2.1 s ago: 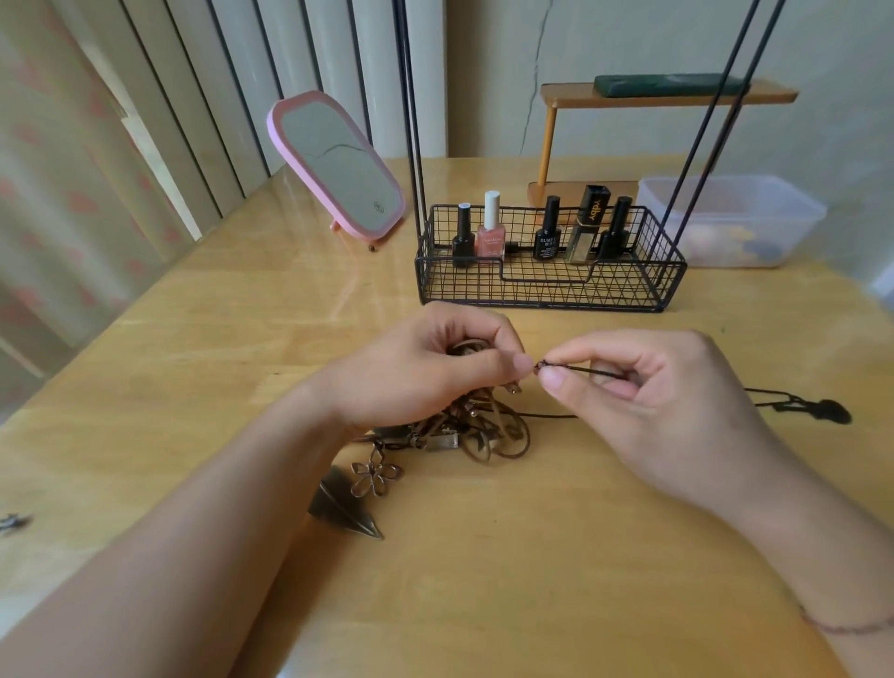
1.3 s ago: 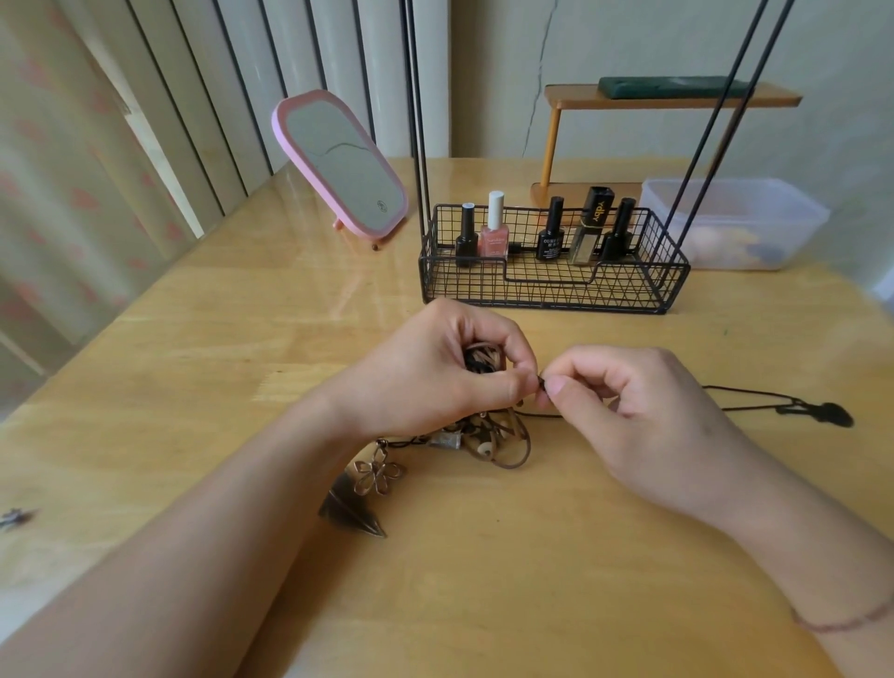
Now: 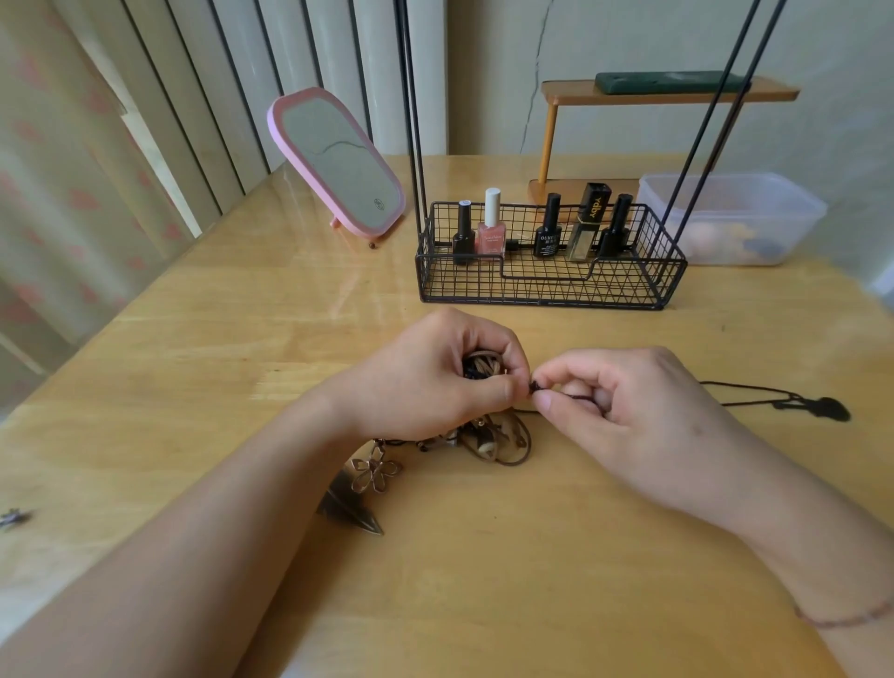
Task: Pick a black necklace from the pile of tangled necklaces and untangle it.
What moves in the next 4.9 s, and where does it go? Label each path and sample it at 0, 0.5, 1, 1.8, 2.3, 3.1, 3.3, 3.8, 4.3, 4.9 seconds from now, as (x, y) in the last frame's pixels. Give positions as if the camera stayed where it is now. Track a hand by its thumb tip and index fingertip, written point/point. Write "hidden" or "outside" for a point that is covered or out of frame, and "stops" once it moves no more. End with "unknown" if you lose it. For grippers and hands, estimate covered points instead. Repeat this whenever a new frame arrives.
black cord necklace with dark pendant: (740, 394) (738, 394) (721, 394) (721, 394) (720, 394) (712, 391) (707, 390) (643, 397) (614, 402) (662, 387)
pile of tangled necklaces: (472, 431) (473, 434) (471, 440) (479, 444) (476, 440) (425, 387) (429, 380) (410, 400) (358, 353) (358, 353)
left hand: (521, 385)/(521, 398) (520, 392)/(521, 404) (518, 401)/(516, 411) (512, 408)/(517, 413) (510, 405)/(511, 414) (489, 309)/(484, 322) (483, 301)/(483, 313) (434, 350)/(463, 325) (567, 361)/(562, 314) (524, 374)/(575, 331)
right hand: (533, 397)/(536, 416) (531, 403)/(539, 441) (532, 409)/(559, 453) (531, 420)/(572, 456) (528, 419)/(546, 457) (513, 404)/(545, 393) (485, 425)/(529, 402) (629, 315)/(687, 306) (571, 332)/(627, 314) (661, 311)/(698, 297)

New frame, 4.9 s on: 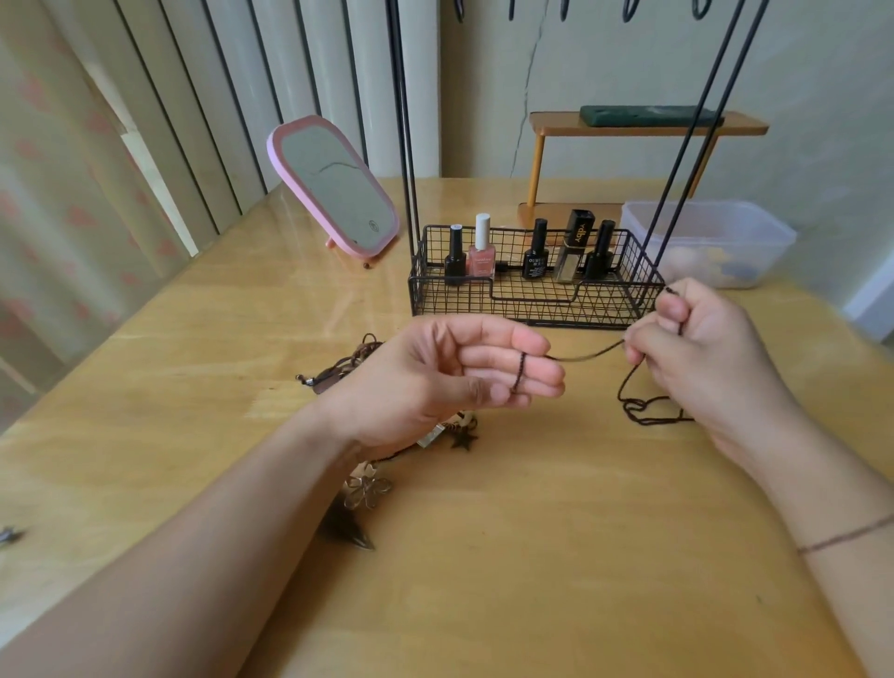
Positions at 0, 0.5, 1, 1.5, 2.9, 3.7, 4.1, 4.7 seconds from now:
black cord necklace with dark pendant: (640, 405) (615, 395) (555, 406) (546, 416) (546, 414) (711, 410) (704, 408) (550, 411)
left hand: (510, 394)/(557, 353) (525, 378)/(539, 375) (533, 371)/(538, 393) (530, 378)/(528, 402) (530, 382)/(529, 403) (526, 396)/(528, 401) (524, 403)/(527, 401) (523, 381)/(533, 377)
right hand: (640, 333)/(673, 321) (584, 336)/(611, 371) (554, 367)/(555, 401) (536, 393)/(534, 389) (538, 387)/(537, 416) (542, 398)/(547, 444) (536, 401)/(528, 446) (552, 376)/(538, 404)

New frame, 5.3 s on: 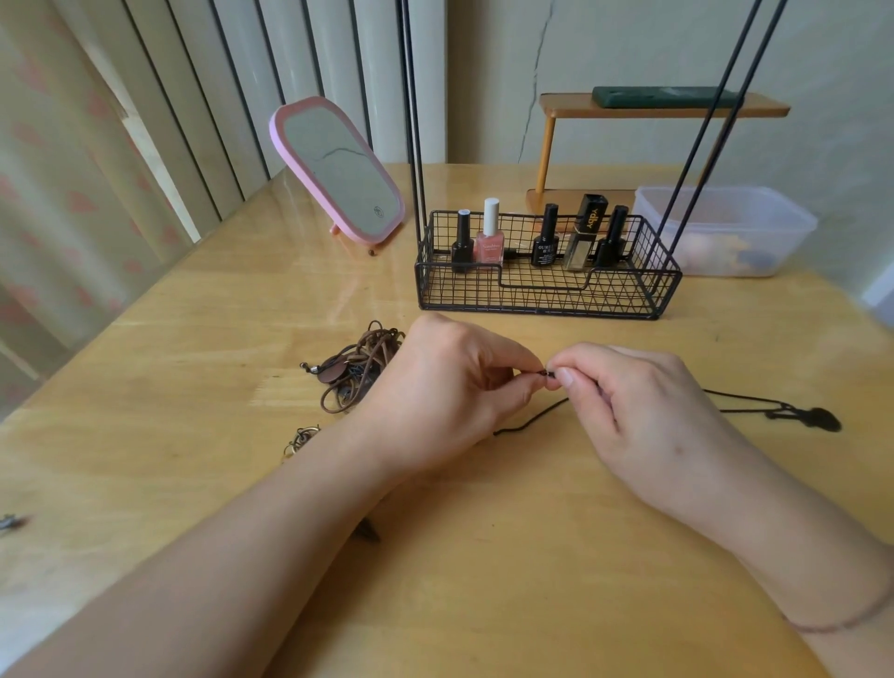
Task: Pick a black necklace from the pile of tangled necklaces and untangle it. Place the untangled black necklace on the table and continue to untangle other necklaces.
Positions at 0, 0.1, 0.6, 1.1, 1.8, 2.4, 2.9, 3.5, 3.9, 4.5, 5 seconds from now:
black cord necklace with dark pendant: (562, 403) (560, 402) (569, 397) (568, 397) (560, 402) (561, 401) (559, 399) (712, 292) (697, 270) (556, 320) (547, 322)
pile of tangled necklaces: (359, 366) (359, 366) (359, 366) (359, 366) (359, 366) (359, 366) (359, 366) (359, 366) (359, 366) (359, 366) (388, 417)
left hand: (540, 374)/(546, 375) (541, 377)/(547, 378) (539, 365)/(538, 369) (548, 375)/(545, 387) (545, 388)/(542, 401) (542, 388)/(539, 401) (546, 364)/(543, 378) (652, 329)/(650, 349) (485, 267)/(482, 281) (400, 291)/(399, 286) (396, 377)/(427, 347)
right hand: (563, 369)/(546, 385) (564, 368)/(546, 386) (576, 348)/(552, 370) (573, 353)/(557, 361) (581, 400)/(565, 391) (577, 392)/(567, 382) (547, 360)/(557, 395) outside (811, 265)/(801, 274) (713, 316)/(718, 325) (466, 461)/(453, 386)

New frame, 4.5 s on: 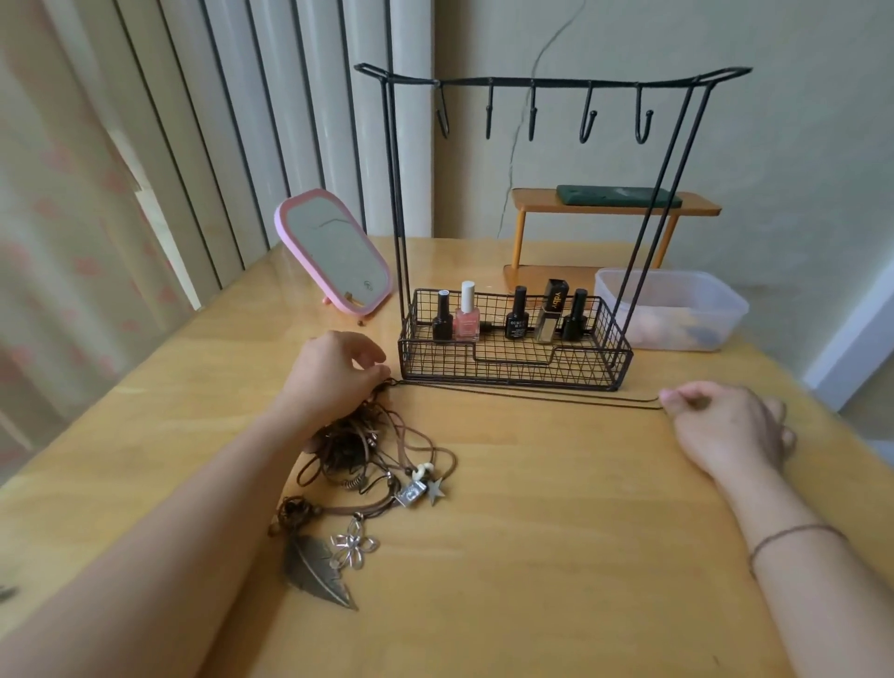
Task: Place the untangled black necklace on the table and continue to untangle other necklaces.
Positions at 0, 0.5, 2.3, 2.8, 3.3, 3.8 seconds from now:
black cord necklace with dark pendant: (524, 393) (501, 402) stops
pile of tangled necklaces: (356, 461) (372, 485) (454, 470) (440, 456) hidden hidden
black cord necklace with flower pendant: (352, 545) (352, 545) (406, 605) (467, 583) hidden hidden
left hand: (385, 363)/(384, 358) (377, 446)/(406, 419) (359, 450)/(371, 457) (309, 426)/(348, 415) unknown
right hand: (664, 389)/(670, 396) (437, 530)/(429, 455) (436, 587)/(398, 583) (470, 573)/(468, 594) unknown

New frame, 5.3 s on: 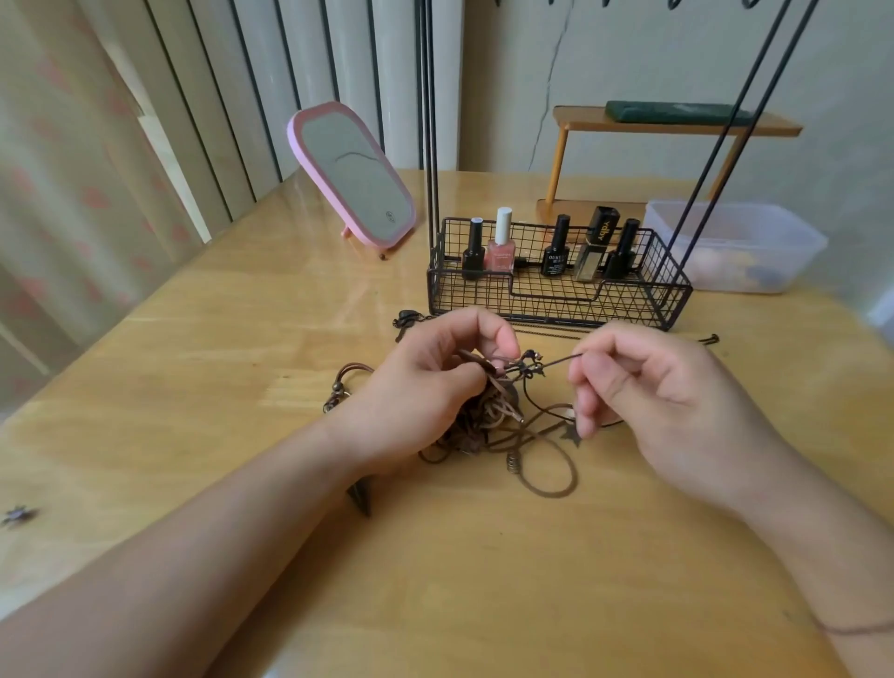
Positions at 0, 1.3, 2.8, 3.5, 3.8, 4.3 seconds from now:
pile of tangled necklaces: (486, 412) (483, 435) (489, 432) (489, 458) (486, 443) (493, 443)
black cord necklace with flower pendant: (548, 369) (544, 395) (568, 394) (564, 392) (557, 397) (544, 375)
left hand: (480, 376)/(516, 364) (521, 391)/(524, 368) (510, 385)/(508, 388) (542, 411)/(548, 406) (525, 380)/(527, 386) (528, 368)/(529, 379)
right hand: (573, 354)/(572, 387) (577, 356)/(550, 363) (661, 312)/(656, 291) (618, 328)/(610, 271) (578, 359)/(566, 325) (539, 397)/(553, 395)

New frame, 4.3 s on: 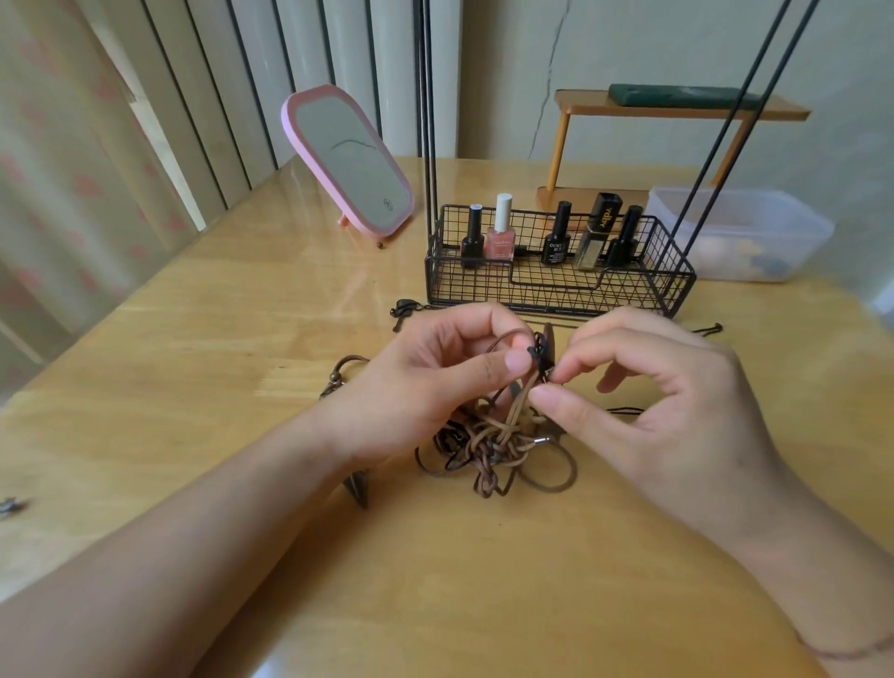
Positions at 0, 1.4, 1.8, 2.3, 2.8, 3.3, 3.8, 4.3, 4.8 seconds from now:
pile of tangled necklaces: (492, 433) (486, 424) (482, 451) (475, 447) (477, 432) (469, 439) (461, 439) (441, 450) (453, 461)
black cord necklace with flower pendant: (545, 363) (567, 355) (562, 361) (556, 393) (574, 389) (566, 378) (581, 412) (557, 413) (542, 385)
left hand: (528, 357)/(529, 367) (510, 362)/(540, 335) (550, 406)/(559, 357) (526, 378)/(547, 344) (521, 368)/(544, 313) (527, 384)/(542, 326) (502, 389)/(561, 340) (497, 439)/(587, 283) (514, 413)/(567, 300)
right hand: (539, 386)/(554, 384) (569, 356)/(578, 367) (573, 346)/(570, 369) (595, 322)/(588, 342) (570, 341)/(573, 348) (542, 368)/(551, 363) (584, 333)/(604, 387) (540, 407)/(555, 412) (572, 388)/(566, 400)

